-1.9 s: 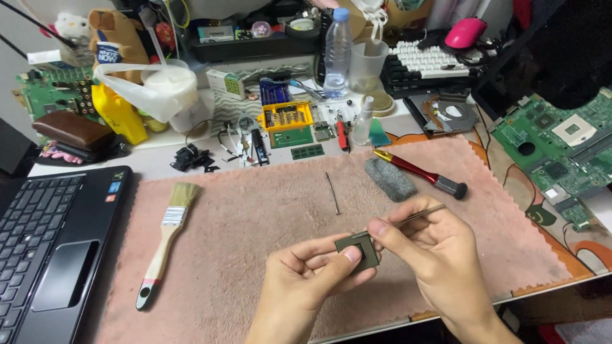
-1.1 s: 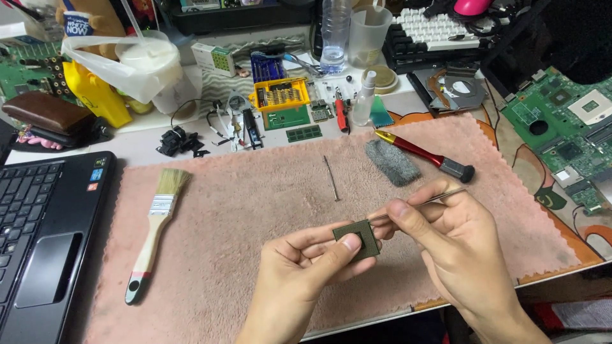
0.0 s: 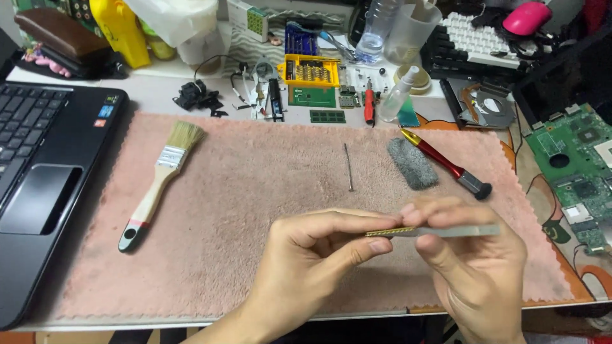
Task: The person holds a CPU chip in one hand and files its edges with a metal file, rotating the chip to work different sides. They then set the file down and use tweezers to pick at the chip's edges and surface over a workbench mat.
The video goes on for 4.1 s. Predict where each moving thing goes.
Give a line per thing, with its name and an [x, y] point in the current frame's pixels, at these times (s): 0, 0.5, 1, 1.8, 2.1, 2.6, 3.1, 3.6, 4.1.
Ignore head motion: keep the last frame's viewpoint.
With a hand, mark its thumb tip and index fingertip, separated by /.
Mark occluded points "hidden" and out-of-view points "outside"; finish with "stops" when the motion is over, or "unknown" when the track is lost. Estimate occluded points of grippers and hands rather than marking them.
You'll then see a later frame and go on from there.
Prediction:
square green CPU chip: [390, 232] [388, 242] [389, 248] [388, 247] [387, 246] [383, 241] [380, 240] [386, 246] [383, 242]
flat metal tweezers: [446, 231] [446, 245] [451, 240] [441, 233] [446, 232] [462, 222] [465, 216] [430, 236] [457, 221]
left hand: [388, 248]/[394, 224] [386, 254]/[389, 236] [392, 253]/[400, 231] [389, 254]/[397, 227] [389, 251]/[397, 226] [384, 245]/[393, 222] [382, 243]/[389, 221] [389, 258]/[397, 229] [386, 250]/[394, 223]
right hand: [421, 242]/[432, 224] [411, 254]/[430, 244] [412, 244]/[426, 236] [414, 232]/[425, 223] [419, 230]/[429, 222] [441, 219]/[446, 219] [447, 216]/[457, 212] [405, 247]/[408, 235] [436, 226]/[437, 217]

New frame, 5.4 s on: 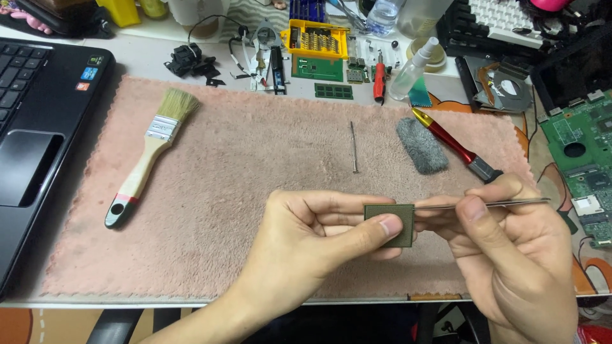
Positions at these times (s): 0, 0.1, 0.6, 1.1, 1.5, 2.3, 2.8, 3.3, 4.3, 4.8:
flat metal tweezers: [483, 204] [483, 205] [480, 204] [476, 204] [441, 221] [430, 213] [447, 209] [453, 212] [463, 205] [469, 201]
left hand: [393, 228]/[399, 207] [395, 227]/[399, 207] [392, 227]/[398, 206] [388, 226]/[394, 205] [396, 244]/[402, 211] [380, 221]/[390, 209] [377, 226]/[378, 209] [392, 240]/[397, 209] [384, 238]/[387, 204] [380, 233]/[382, 204]
right hand: [470, 204]/[469, 195] [469, 203]/[466, 197] [465, 204]/[462, 199] [461, 203]/[459, 200] [406, 228]/[405, 192] [406, 216]/[410, 206] [428, 210]/[433, 206] [429, 217]/[439, 209] [450, 207]/[454, 203] [459, 200]/[456, 201]

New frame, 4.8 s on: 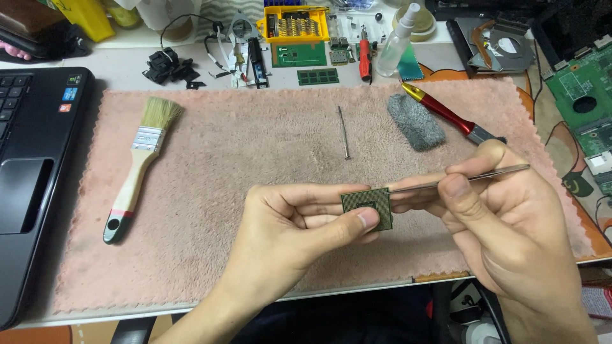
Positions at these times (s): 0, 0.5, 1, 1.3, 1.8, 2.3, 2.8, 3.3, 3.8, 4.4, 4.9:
square green CPU chip: [367, 210] [366, 209] [364, 208] [366, 210] [376, 220] [377, 219] [373, 215] [374, 221] [370, 213] [365, 211] [361, 207]
flat metal tweezers: [460, 179] [458, 178] [456, 178] [450, 183] [421, 203] [423, 201] [446, 187] [420, 205] [427, 191] [446, 182] [453, 177]
left hand: [368, 222]/[371, 191] [368, 217]/[371, 191] [366, 218]/[370, 189] [367, 220]/[370, 191] [380, 238]/[384, 202] [378, 236]/[383, 200] [375, 231]/[379, 197] [376, 236]/[381, 202] [372, 229]/[377, 194] [368, 226]/[373, 193] [363, 218]/[367, 188]
right hand: [450, 178]/[446, 180] [449, 179]/[449, 177] [448, 179]/[449, 178] [437, 188]/[440, 184] [401, 214]/[403, 205] [414, 206]/[419, 201] [443, 190]/[450, 187] [405, 216]/[410, 212] [430, 194]/[422, 165] [448, 185]/[442, 176] [459, 178]/[452, 171]

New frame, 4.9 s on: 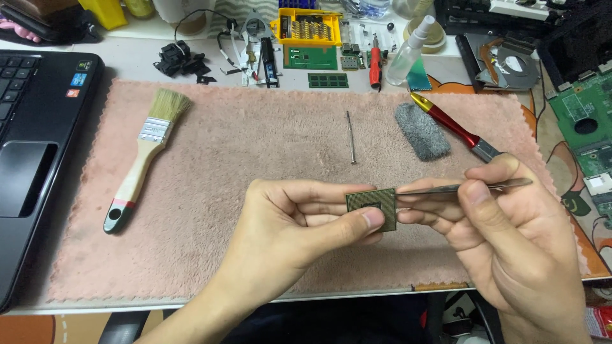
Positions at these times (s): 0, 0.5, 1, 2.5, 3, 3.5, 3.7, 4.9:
square green CPU chip: [372, 211] [370, 210] [370, 210] [378, 218] [374, 210] [399, 200] [402, 213] [385, 222]
flat metal tweezers: [465, 187] [464, 188] [465, 189] [405, 207] [400, 201] [424, 204] [436, 216] [450, 206]
left hand: [374, 222]/[378, 192] [373, 221]/[378, 192] [372, 220]/[376, 192] [381, 233]/[384, 203] [376, 220]/[380, 193] [393, 217]/[398, 199] [403, 226]/[398, 217] [393, 229]/[387, 211]
right hand: [470, 189]/[464, 181] [471, 188]/[467, 183] [469, 189]/[467, 185] [396, 208]/[384, 191] [408, 208]/[385, 183] [408, 211]/[392, 191] [423, 220]/[402, 204] [441, 208]/[454, 208]

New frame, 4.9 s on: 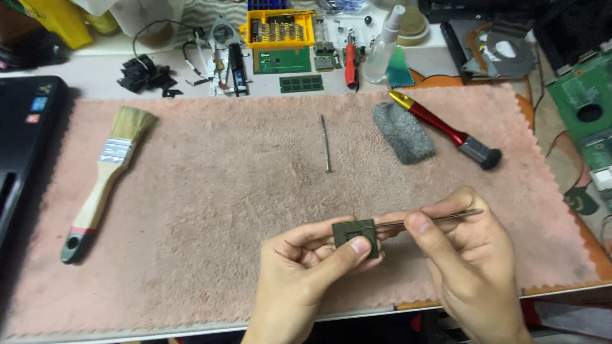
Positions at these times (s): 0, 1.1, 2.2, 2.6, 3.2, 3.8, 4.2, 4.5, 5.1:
square green CPU chip: [356, 239] [360, 236] [355, 232] [355, 232] [358, 233] [364, 236] [365, 234] [369, 236] [362, 233]
flat metal tweezers: [426, 219] [434, 214] [427, 210] [428, 210] [426, 216] [396, 227] [396, 225] [401, 223] [424, 211]
left hand: [363, 247]/[359, 226] [367, 245]/[363, 216] [361, 241]/[358, 213] [361, 241]/[357, 214] [365, 243]/[360, 213] [370, 249]/[367, 221] [372, 246]/[369, 218] [370, 245]/[371, 222] [367, 244]/[363, 215]
right hand: [416, 221]/[430, 221] [425, 215]/[441, 210] [423, 210]/[435, 203] [424, 211]/[437, 205] [415, 219]/[435, 215] [384, 235]/[402, 232] [387, 234]/[404, 229] [394, 228]/[408, 216] [421, 213]/[432, 203]

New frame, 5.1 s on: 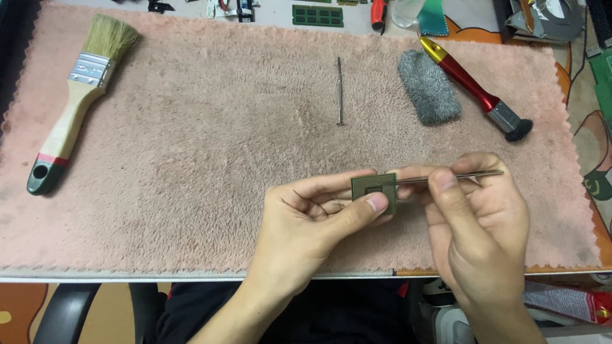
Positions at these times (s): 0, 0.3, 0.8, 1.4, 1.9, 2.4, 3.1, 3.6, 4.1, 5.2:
flat metal tweezers: [445, 177] [453, 175] [419, 192] [461, 175] [463, 177] [462, 178] [460, 177] [449, 182] [438, 184] [438, 187]
left hand: [378, 205]/[376, 174] [377, 205]/[375, 174] [384, 217]/[382, 183] [377, 206]/[375, 174] [377, 207]/[375, 174] [375, 206]/[374, 173] [376, 207]/[376, 176] [377, 207]/[376, 175] [381, 210]/[379, 176] [376, 205]/[377, 177]
right hand: [441, 179]/[456, 168] [449, 174]/[467, 169] [395, 201]/[421, 195] [448, 176]/[466, 168] [453, 175]/[473, 170] [453, 175]/[473, 173] [451, 175]/[472, 170] [431, 188]/[459, 182] [421, 193]/[449, 184] [421, 195]/[449, 189]

